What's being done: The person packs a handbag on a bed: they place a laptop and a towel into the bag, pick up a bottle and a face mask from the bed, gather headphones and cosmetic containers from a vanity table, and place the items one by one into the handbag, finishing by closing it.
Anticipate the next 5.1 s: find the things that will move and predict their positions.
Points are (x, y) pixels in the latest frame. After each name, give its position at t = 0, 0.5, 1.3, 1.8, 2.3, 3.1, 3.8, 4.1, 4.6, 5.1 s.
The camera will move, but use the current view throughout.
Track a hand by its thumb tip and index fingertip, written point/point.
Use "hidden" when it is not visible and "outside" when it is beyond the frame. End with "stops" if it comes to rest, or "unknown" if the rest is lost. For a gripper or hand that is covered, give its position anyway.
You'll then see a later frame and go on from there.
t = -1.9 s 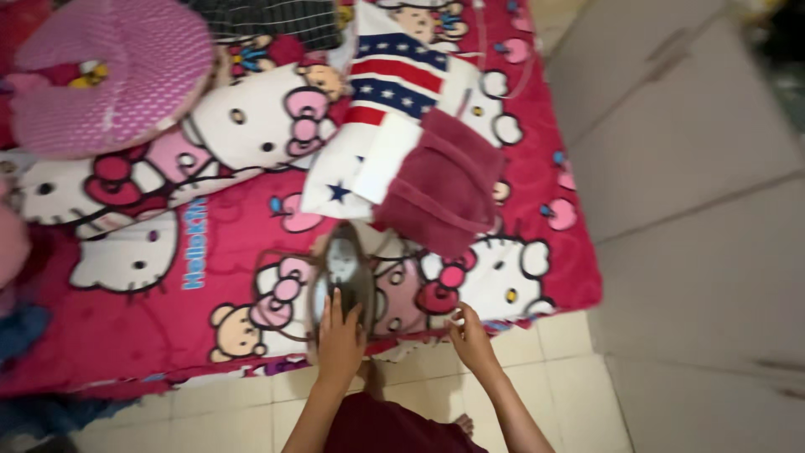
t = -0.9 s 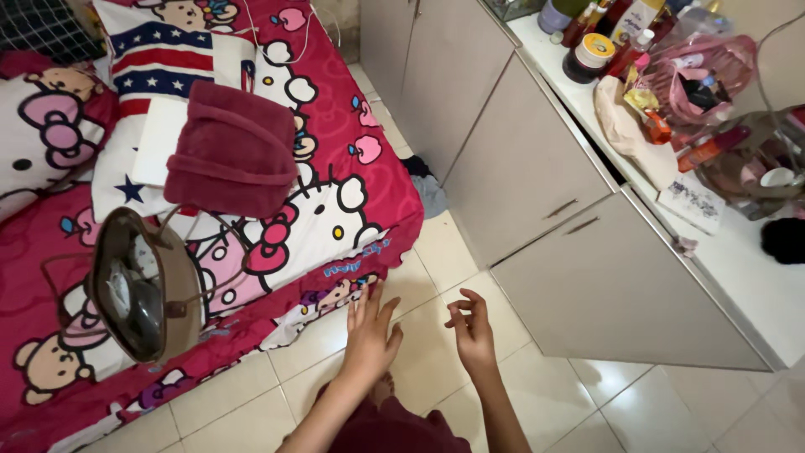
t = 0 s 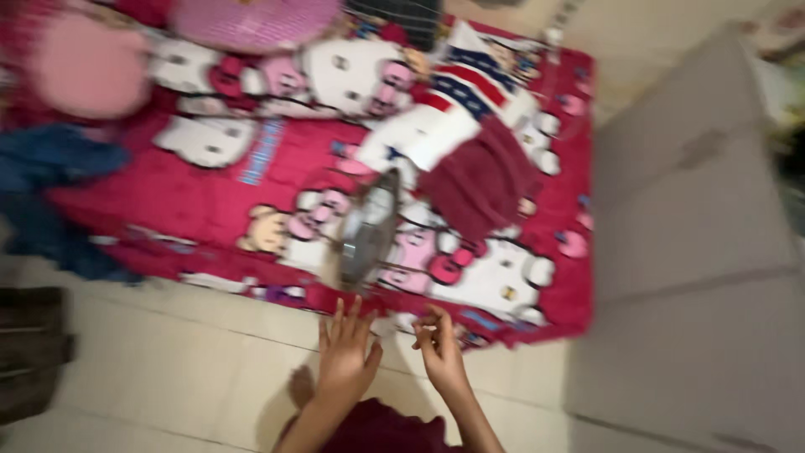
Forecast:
white over-ear headphones: hidden hidden outside outside outside outside outside outside (129, 15) (24, 56)
left hand: (378, 346)/(372, 313) (230, 325)/(212, 300) (103, 249)/(81, 222) (42, 209)/(30, 190) (27, 153)/(15, 133) (166, 45)/(166, 43) (178, 1)/(152, 5) (174, 13)/(159, 14) (152, 103)/(141, 96) (58, 150)/(55, 134)
right hand: (418, 330)/(427, 310) (264, 281)/(264, 256) (118, 220)/(116, 196) (85, 181)/(91, 161) (96, 118)/(106, 100) (192, 42)/(212, 36) (208, 42)/(228, 37) (210, 59)/(230, 54) (204, 31)/(195, 39) (159, 116)/(172, 114)

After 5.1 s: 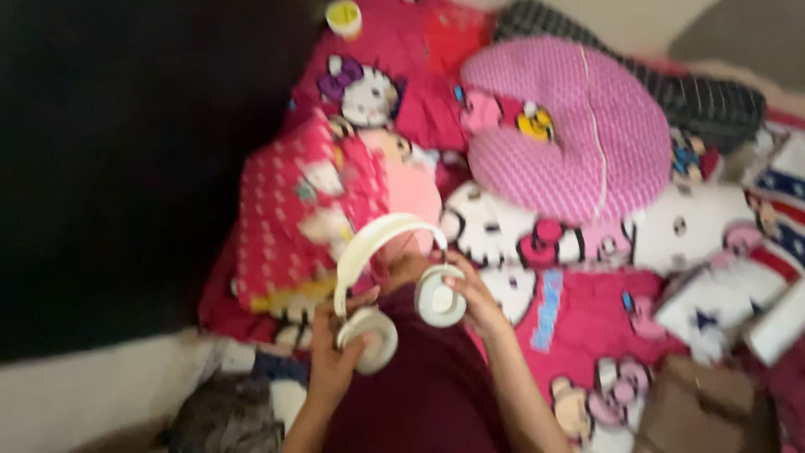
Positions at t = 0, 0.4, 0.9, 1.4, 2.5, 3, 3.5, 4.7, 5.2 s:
white over-ear headphones: (396, 289) (444, 390) outside outside outside outside outside (803, 339) (770, 345)
maroon plush tote bag: hidden outside outside outside outside outside (770, 368) outside outside
left hand: (365, 336)/(346, 304) (379, 377)/(379, 328) (512, 391)/(507, 378) (620, 450)/(610, 427) (693, 405)/(675, 388) (666, 360)/(650, 345) (692, 275)/(675, 262) (702, 325)/(679, 318) (691, 340)/(661, 327)
right hand: (449, 281)/(440, 257) (482, 340)/(462, 326) outside/(499, 451) outside outside/(732, 434) (709, 337)/(705, 320) (720, 371)/(712, 349) (736, 387)/(744, 372) (733, 386)/(736, 372)

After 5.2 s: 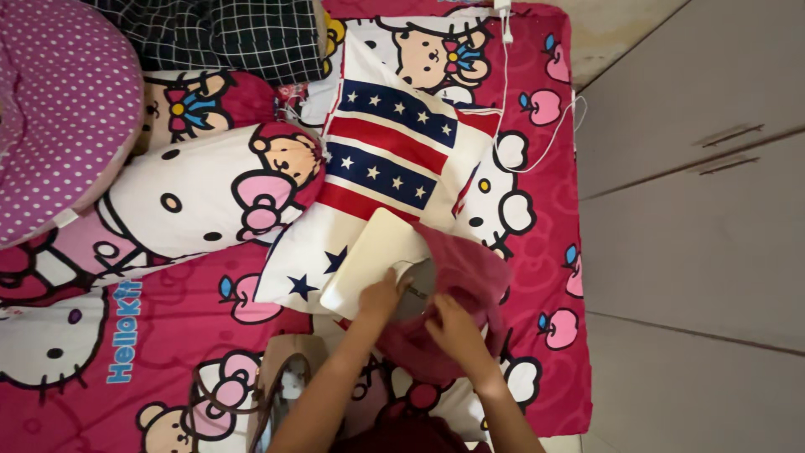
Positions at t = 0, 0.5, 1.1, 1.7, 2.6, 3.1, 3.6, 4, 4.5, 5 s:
left hand: (411, 278)/(392, 270) (459, 291)/(460, 288) (384, 278)/(373, 262) (388, 289)/(381, 272) (379, 407)/(378, 374) outside/(500, 451) outside (670, 420)/(686, 398) (718, 405)/(743, 388) outside
right hand: (429, 321)/(433, 304) (426, 329)/(427, 315) (406, 324)/(409, 311) (398, 311)/(402, 275) (439, 443)/(476, 420) outside outside outside outside outside

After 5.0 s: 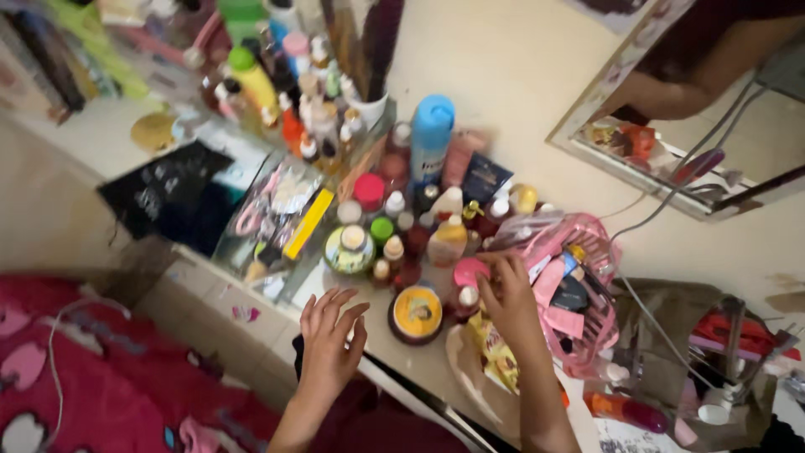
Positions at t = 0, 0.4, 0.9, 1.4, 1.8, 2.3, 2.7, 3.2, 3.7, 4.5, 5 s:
white and yellow lotion bottle: (447, 242) (444, 254) (455, 275) (406, 396) outside outside outside outside outside outside outside
left hand: (360, 325)/(364, 305) (402, 301)/(413, 280) (419, 324)/(416, 280) (397, 399)/(392, 373) outside outside outside outside outside outside outside
right hand: (477, 278)/(479, 255) (454, 281)/(449, 251) (470, 313)/(497, 280) (421, 350)/(412, 320) outside outside outside outside outside outside outside

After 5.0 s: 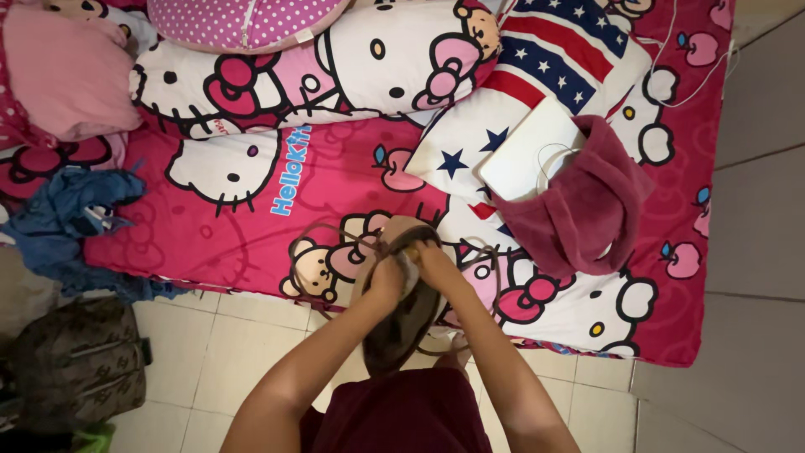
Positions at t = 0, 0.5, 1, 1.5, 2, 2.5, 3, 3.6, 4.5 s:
brown handbag: (400, 299) (400, 296) (400, 290) (439, 265) (456, 270) (456, 270) hidden hidden hidden
white and yellow lotion bottle: (409, 264) (397, 293) (439, 254) (439, 254) (439, 254) hidden hidden hidden hidden
left hand: (398, 271)/(396, 260) (392, 282)/(404, 261) (383, 303)/(375, 284) (428, 285)/(409, 251) (585, 389)/(586, 351) outside/(702, 436) (763, 386)/(774, 348) outside outside
right hand: (411, 255)/(406, 239) (403, 274)/(402, 255) (426, 301)/(435, 296) (458, 281)/(479, 268) (636, 404)/(656, 390) outside outside outside outside

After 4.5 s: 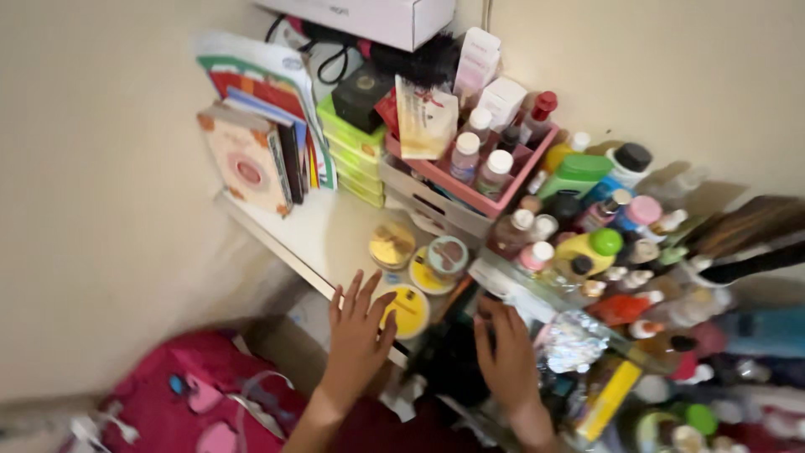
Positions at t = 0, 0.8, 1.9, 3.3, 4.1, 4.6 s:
black smartwatch: hidden hidden (433, 264) outside outside outside
small plastic organizer drawer: (433, 204) (436, 210) (415, 229) hidden hidden hidden
left hand: (392, 316)/(392, 295) (425, 233)/(430, 219) (400, 295)/(403, 282) outside outside outside
right hand: (474, 321)/(477, 300) (457, 295)/(464, 285) (429, 288)/(441, 273) outside outside outside

